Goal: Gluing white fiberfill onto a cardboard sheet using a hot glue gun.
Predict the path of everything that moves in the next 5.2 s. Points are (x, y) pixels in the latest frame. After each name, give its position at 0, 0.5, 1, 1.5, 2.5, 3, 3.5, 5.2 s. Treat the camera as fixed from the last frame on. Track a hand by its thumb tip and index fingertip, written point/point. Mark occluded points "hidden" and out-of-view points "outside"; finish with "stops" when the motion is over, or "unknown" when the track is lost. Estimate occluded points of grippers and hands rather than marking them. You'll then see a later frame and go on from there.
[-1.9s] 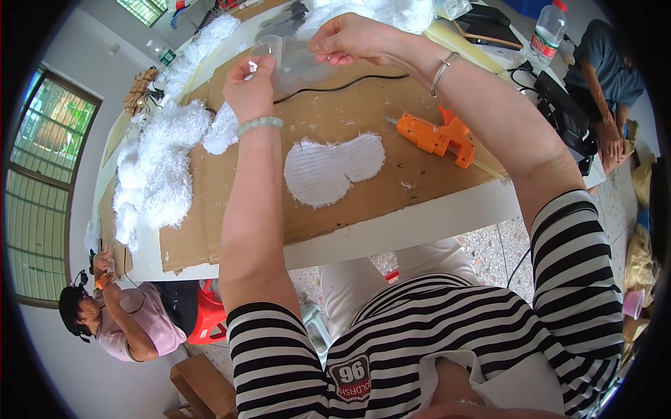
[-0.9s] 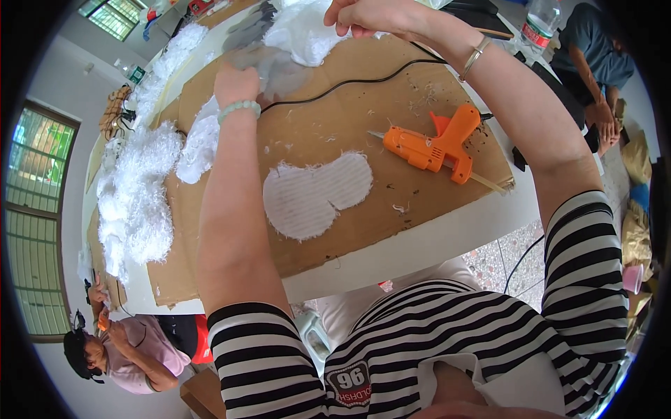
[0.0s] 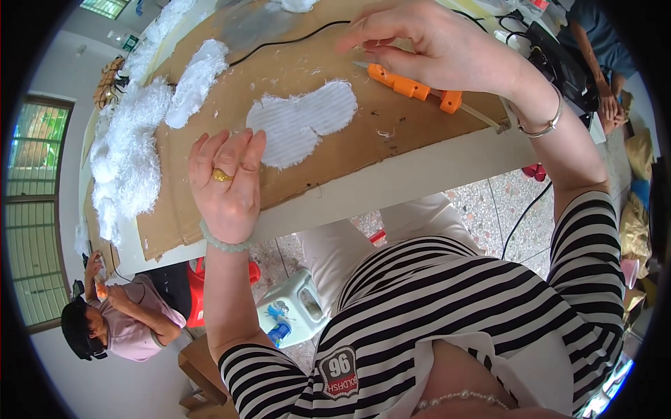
orange hot glue gun: (417, 86) (417, 86) (417, 86) (417, 86) (417, 86) (419, 77) (401, 16) (318, 64)
clear plastic sheet: (299, 89) (301, 113) (294, 120) (291, 120) (301, 120) (300, 117) (298, 116) hidden
left hand: (249, 156)/(259, 133) (261, 155)/(275, 131) (259, 159)/(275, 134) (255, 151)/(262, 132) (248, 161)/(265, 139) (274, 183)/(288, 159) (306, 177)/(309, 152) unknown
right hand: (384, 54)/(367, 48) (379, 96)/(352, 88) (369, 121)/(348, 117) (367, 121)/(347, 119) (460, 89)/(413, 59) (454, 74)/(420, 58) (448, 47)/(412, 28) (340, 79)/(344, 61)

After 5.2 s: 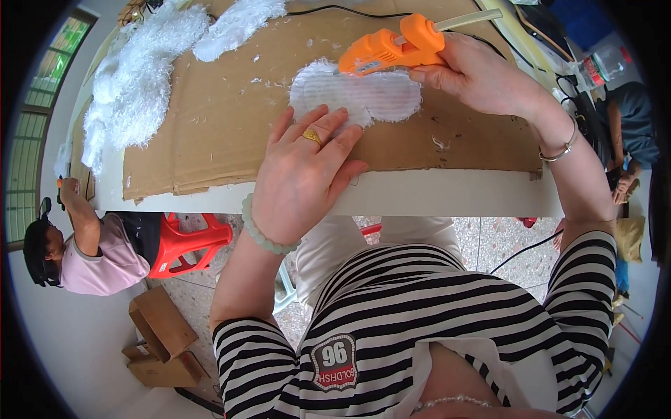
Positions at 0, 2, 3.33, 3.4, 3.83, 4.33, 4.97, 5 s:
orange hot glue gun: (398, 48) (424, 48) (465, 56) (466, 57) (463, 58) (456, 56) (429, 50) (426, 48)
right hand: (416, 72)/(421, 56) (460, 76)/(449, 68) (485, 80)/(474, 63) (485, 82)/(475, 64) (484, 86)/(476, 74) (475, 84)/(481, 77) (450, 76)/(454, 68) (448, 75)/(450, 65)

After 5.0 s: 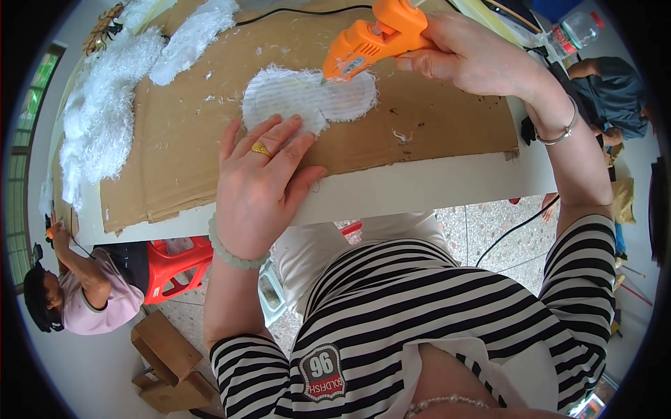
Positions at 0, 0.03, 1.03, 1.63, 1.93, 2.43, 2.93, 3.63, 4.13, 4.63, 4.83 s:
orange hot glue gun: (382, 40) (378, 39) (376, 45) (390, 35) (388, 35) (379, 37) (413, 19) (400, 34) (399, 34) (396, 34) (402, 32)
white furry fabric cutout: (308, 97) (307, 98) (298, 106) (309, 104) (310, 104) (311, 110) (304, 103) (324, 101) (320, 102) (335, 101) (335, 101)
left hand: (309, 171)/(306, 138) (309, 171)/(306, 137) (260, 61)/(260, 57) (271, 85)/(276, 80) (273, 97)/(276, 89) (282, 90)/(295, 85) (245, 97)/(263, 80) (301, 70)/(313, 65) (303, 78)/(306, 75) (309, 110)/(320, 100) (319, 112)/(318, 91)
right hand: (406, 64)/(411, 55) (405, 64)/(406, 53) (371, 56)/(341, 59) (382, 45)/(354, 47) (377, 48)/(349, 50) (370, 52)/(344, 55) (401, 34)/(371, 32) (393, 46)/(367, 46) (387, 48)/(362, 49) (386, 49)/(361, 50) (391, 46)/(365, 44)

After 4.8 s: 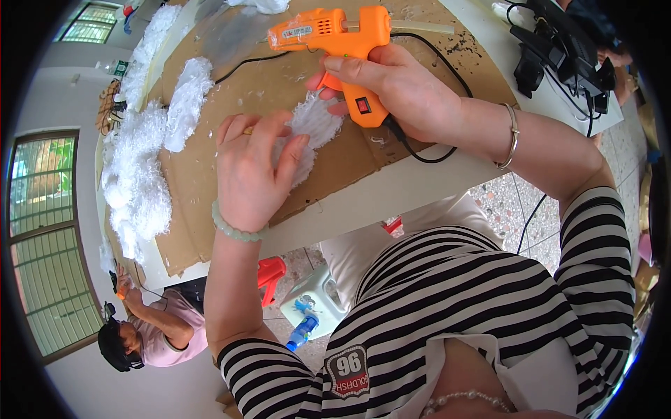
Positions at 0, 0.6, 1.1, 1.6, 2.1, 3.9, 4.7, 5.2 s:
orange hot glue gun: (338, 40) (341, 40) (344, 27) (303, 85) (288, 102) (294, 115) (284, 98) (285, 93)
white furry fabric cutout: (307, 130) (318, 119) (293, 135) (274, 154) (288, 142) (298, 141) (298, 133) (296, 133)
left hand: (302, 142)/(293, 124) (318, 143)/(312, 119) (234, 140)/(225, 138) (222, 180)/(219, 179) (249, 145)/(248, 144) stops
right hand: (328, 62)/(314, 66) (331, 60)/(317, 64) (337, 49)/(321, 55) (319, 100)/(305, 106) (301, 132)/(300, 122) (309, 140)/(337, 133) (297, 124)/(325, 118) (303, 120)/(326, 108)

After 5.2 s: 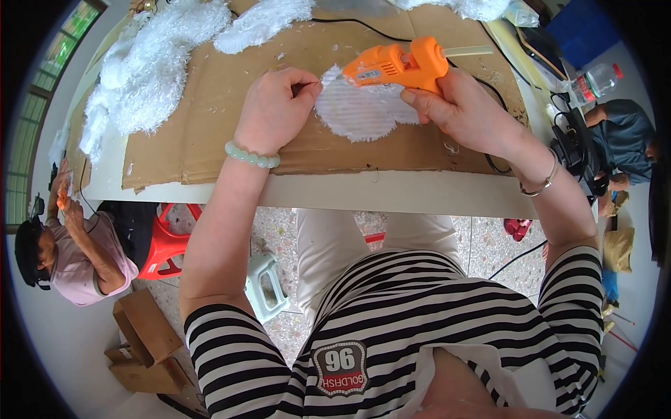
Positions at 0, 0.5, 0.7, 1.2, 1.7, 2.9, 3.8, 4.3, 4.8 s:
orange hot glue gun: (403, 68) (446, 49) (441, 53) (437, 61) (433, 61) (430, 63) (432, 64) (430, 65) (443, 59)
white furry fabric cutout: (369, 106) (376, 103) (375, 104) (373, 107) (369, 108) (383, 106) (390, 108) (390, 107) (383, 105)
left hand: (316, 86)/(313, 85) (303, 85)/(303, 83) (299, 86)/(299, 79) (328, 90)/(334, 80) (335, 75)/(330, 70) (274, 99)/(302, 84) (302, 121)/(328, 105) (301, 130)/(318, 113) (324, 130)/(336, 116)
right hand: (409, 98)/(420, 102) (449, 61)/(423, 69) (442, 64)/(417, 69) (438, 68)/(413, 76) (435, 70)/(410, 79) (429, 75)/(402, 81) (431, 77)/(402, 78) (430, 77)/(401, 76) (445, 74)/(413, 74)

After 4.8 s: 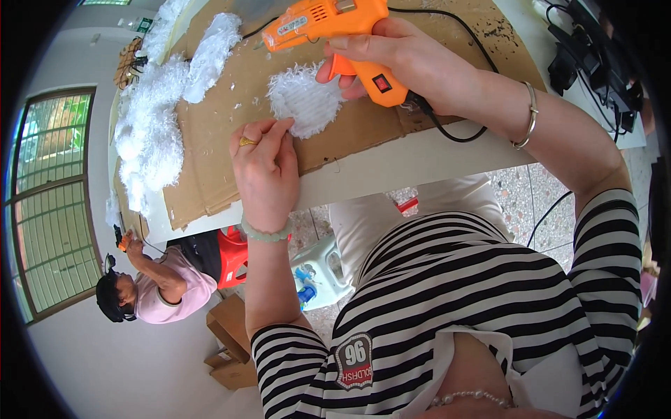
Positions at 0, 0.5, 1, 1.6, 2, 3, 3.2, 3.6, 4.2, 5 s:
orange hot glue gun: (333, 23) (354, 72) (339, 76) (340, 76) (349, 72) (376, 80) (385, 77) (386, 59) (345, 13) (334, 22)
left hand: (284, 139)/(287, 122) (278, 136)/(272, 112) (265, 125)/(282, 109) (264, 124)/(281, 107) (261, 127)/(282, 105) (268, 121)/(283, 105) (268, 121)/(283, 106) (268, 119)/(283, 106) (264, 123)/(277, 106) (305, 117)/(304, 112)
right hand: (332, 42)/(320, 54) (360, 92)/(367, 97) (342, 100)/(359, 106) (344, 103)/(372, 109) (357, 99)/(390, 103) (388, 110)/(409, 92) (402, 112)/(424, 96) (406, 94)/(402, 68) (356, 18)/(358, 51) (326, 31)/(323, 51)

